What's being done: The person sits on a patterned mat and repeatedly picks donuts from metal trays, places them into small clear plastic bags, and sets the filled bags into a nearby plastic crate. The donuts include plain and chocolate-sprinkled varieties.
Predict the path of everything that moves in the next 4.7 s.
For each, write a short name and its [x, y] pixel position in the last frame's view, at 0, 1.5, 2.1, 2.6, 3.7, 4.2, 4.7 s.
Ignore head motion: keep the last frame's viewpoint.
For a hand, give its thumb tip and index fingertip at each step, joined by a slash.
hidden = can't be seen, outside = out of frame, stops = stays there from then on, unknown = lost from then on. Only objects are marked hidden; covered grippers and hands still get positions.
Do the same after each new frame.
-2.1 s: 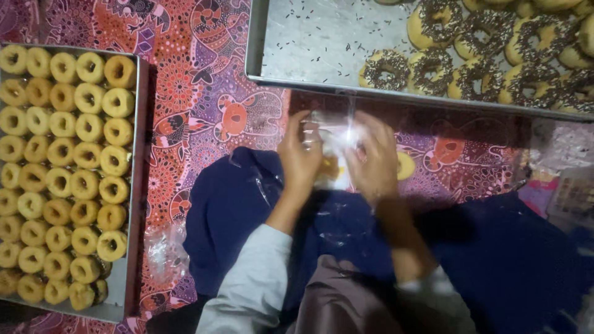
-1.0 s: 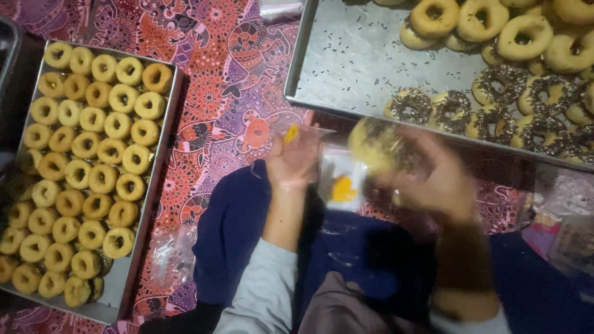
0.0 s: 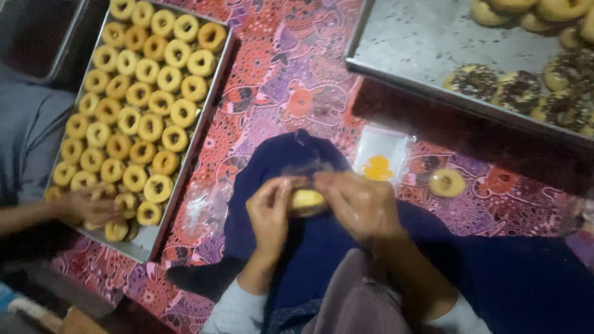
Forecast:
bagged donut: [446, 183] [446, 183] [446, 196] [465, 196] hidden hidden hidden
chocolate-sprinkled donut: [306, 200] [313, 189] [450, 180] [477, 186] hidden hidden hidden
clear plastic bag with yellow logo: [306, 195] [311, 189] [445, 181] [459, 183] hidden hidden hidden
clear plastic bag with yellow logo: hidden hidden hidden hidden [435, 155] [417, 162] [415, 142]
left hand: [291, 183]/[298, 178] [289, 180]/[292, 189] [452, 188]/[437, 177] [446, 206]/[467, 187] [431, 179]/[440, 168] [406, 158]/[407, 134] [413, 170]/[402, 146]
right hand: [317, 189]/[316, 182] [332, 178]/[330, 182] [464, 182]/[467, 184] [502, 191]/[477, 173] outside [435, 172]/[437, 166] [415, 175]/[416, 149]

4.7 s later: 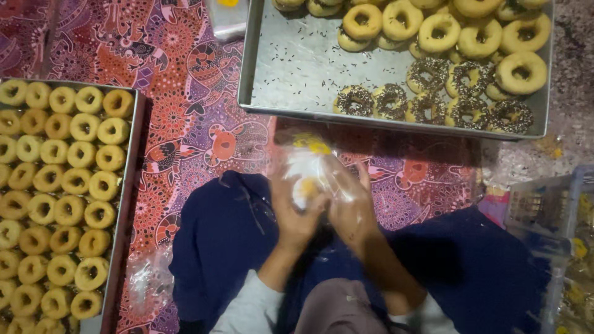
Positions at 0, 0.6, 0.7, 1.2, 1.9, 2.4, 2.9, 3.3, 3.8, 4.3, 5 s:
chocolate-sprinkled donut: [354, 102] [349, 102] [349, 94] [285, 144] [242, 254] [234, 231] [226, 218] [292, 206] hidden hidden [365, 187]
clear plastic bag with yellow logo: [314, 162] [260, 148] [258, 148] [274, 146] [223, 253] [218, 232] [220, 219] [290, 207] hidden hidden [365, 187]
clear plastic bag with yellow logo: hidden hidden hidden hidden hidden hidden hidden hidden [317, 169] [320, 165] [291, 155]
left hand: [317, 188]/[300, 170] [241, 140]/[260, 131] [239, 140]/[264, 122] [264, 160]/[290, 137] [218, 232]/[223, 224] [217, 238]/[215, 227] [207, 231]/[213, 232] [272, 215]/[269, 217] [315, 160]/[313, 154] [311, 159]/[309, 152] [273, 142]/[274, 135]
right hand: [325, 190]/[319, 168] [355, 117]/[342, 79] [350, 126]/[356, 85] [282, 170]/[295, 133] [233, 248]/[230, 240] [249, 244]/[246, 214] [254, 216]/[253, 216] [303, 201]/[309, 189] [351, 168]/[362, 152] [341, 170]/[338, 160] [403, 94]/[439, 69]

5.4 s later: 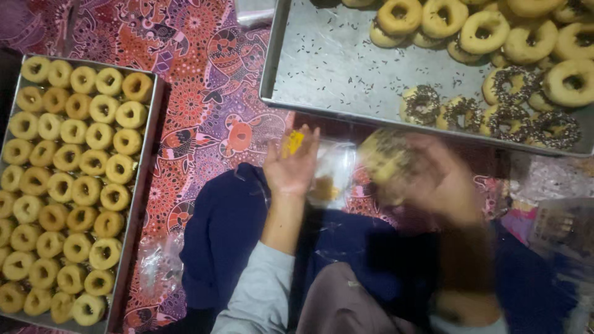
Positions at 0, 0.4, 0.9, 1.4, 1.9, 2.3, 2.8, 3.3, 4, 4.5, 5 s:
chocolate-sprinkled donut: [388, 192] [388, 192] [388, 192] [388, 192] [388, 192] [388, 192] [388, 192] [392, 194] [445, 231] hidden hidden
clear plastic bag with yellow logo: [388, 192] [388, 192] [388, 192] [388, 192] [388, 192] [388, 192] [388, 192] [392, 194] [445, 231] hidden hidden
chocolate-sprinkled donut: [390, 158] [322, 152] [265, 249] [276, 231] [268, 228] [262, 225] [254, 210] [391, 183] [425, 217] hidden hidden
clear plastic bag with yellow logo: [296, 148] [318, 152] [261, 244] [267, 228] [255, 221] [258, 227] [252, 213] [391, 185] [434, 216] hidden hidden
clear plastic bag with yellow logo: hidden hidden hidden hidden hidden hidden hidden hidden hidden [329, 162] [395, 201]
left hand: [269, 140]/[289, 131] [315, 169]/[312, 139] [243, 231]/[248, 226] [252, 234]/[255, 225] [251, 231]/[253, 220] [241, 234]/[231, 222] [236, 231]/[239, 236] [362, 199]/[361, 204] [423, 248]/[440, 225] [329, 165]/[323, 158] [397, 209]/[406, 189]
right hand: [389, 174]/[401, 136] [318, 174]/[335, 141] [270, 242]/[265, 230] [278, 203]/[270, 183] [270, 222]/[263, 205] [272, 232]/[271, 206] [286, 209]/[288, 212] [391, 182]/[392, 176] [468, 220]/[442, 209] outside [412, 205]/[420, 186]

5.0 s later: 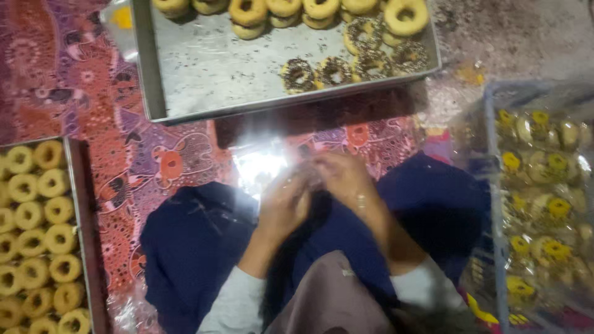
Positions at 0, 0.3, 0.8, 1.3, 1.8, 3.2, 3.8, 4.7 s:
chocolate-sprinkled donut: [406, 16] [406, 16] [406, 16] [334, 133] [238, 151] [191, 272] [186, 230] [317, 172]
clear plastic bag with yellow logo: [302, 176] [263, 167] [251, 159] [237, 148] [230, 150] [187, 269] [186, 230] [317, 172]
left hand: [303, 183]/[299, 162] [266, 171]/[255, 156] [229, 150]/[225, 147] [204, 145]/[220, 134] [254, 205]/[231, 169] [142, 271]/[143, 256] [167, 260]/[171, 264] [256, 172]/[252, 164]
right hand: [321, 174]/[322, 156] [289, 186]/[280, 168] [333, 83]/[341, 76] [321, 137]/[331, 101] [236, 182]/[242, 144] [208, 254]/[202, 239] [217, 229]/[218, 230] [272, 166]/[276, 158]

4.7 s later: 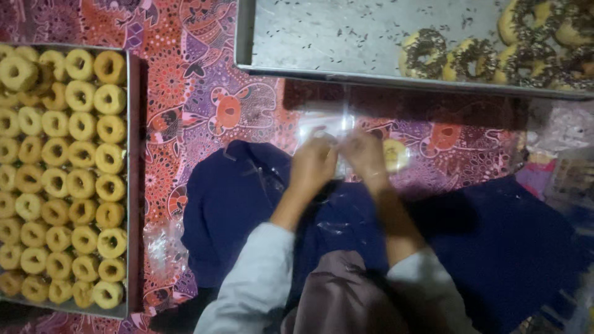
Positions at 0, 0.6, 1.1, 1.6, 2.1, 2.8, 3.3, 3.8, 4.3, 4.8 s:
chocolate-sprinkled donut: [423, 54] [423, 54] [418, 61] [316, 159] [297, 152] [244, 259] [239, 229] [247, 227] [221, 197] [253, 211]
clear plastic bag with yellow logo: [329, 139] [329, 144] [297, 132] [285, 135] [293, 149] [243, 246] [238, 224] [244, 216] [221, 199] [253, 209]
left hand: [330, 147]/[328, 137] [321, 171]/[295, 139] [266, 116]/[284, 110] [252, 128]/[266, 100] [297, 183]/[292, 150] [233, 233]/[238, 224] [220, 240]/[219, 223] [212, 214]/[223, 209] [193, 234]/[202, 228] [225, 220]/[228, 230]
right hand: [344, 142]/[351, 133] [333, 178]/[327, 160] [428, 80]/[412, 31] [313, 179]/[327, 142] [301, 177]/[307, 137] [241, 253]/[230, 244] [274, 225]/[267, 199] [262, 204]/[261, 198] [251, 198]/[250, 200] [279, 208]/[278, 209]

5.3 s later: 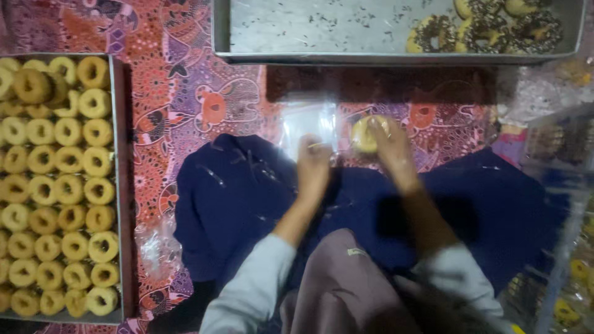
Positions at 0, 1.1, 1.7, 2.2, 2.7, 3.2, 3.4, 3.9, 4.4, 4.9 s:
chocolate-sprinkled donut: [369, 142] outside hidden hidden hidden hidden hidden hidden hidden hidden
clear plastic bag with yellow logo: [369, 142] outside hidden hidden hidden hidden hidden hidden hidden hidden
chocolate-sprinkled donut: [369, 134] outside hidden hidden hidden hidden hidden hidden hidden hidden
clear plastic bag with yellow logo: [369, 134] outside hidden hidden hidden hidden hidden hidden hidden hidden
chocolate-sprinkled donut: [432, 35] [432, 35] [432, 35] [432, 35] [432, 35] [432, 35] [432, 35] [432, 35] [447, 31] [338, 136]
clear plastic bag with yellow logo: hidden [352, 112] [331, 120] [314, 115] [383, 128] [366, 114] [392, 96] [359, 121] [313, 96] [301, 114]
left hand: [328, 149]/[325, 149] [385, 141]/[383, 119] [324, 119]/[323, 113] [310, 114]/[308, 113] [387, 147]/[388, 124] [361, 145]/[362, 134] [343, 161]/[343, 152] [347, 101]/[335, 82] [287, 79]/[308, 73] [269, 103]/[291, 82]
right hand: [366, 133]/[364, 129] outside outside outside [399, 129]/[409, 106] [374, 140]/[371, 118] [391, 128]/[391, 102] [383, 138]/[374, 124] [455, 47]/outside [339, 157]/[346, 118]

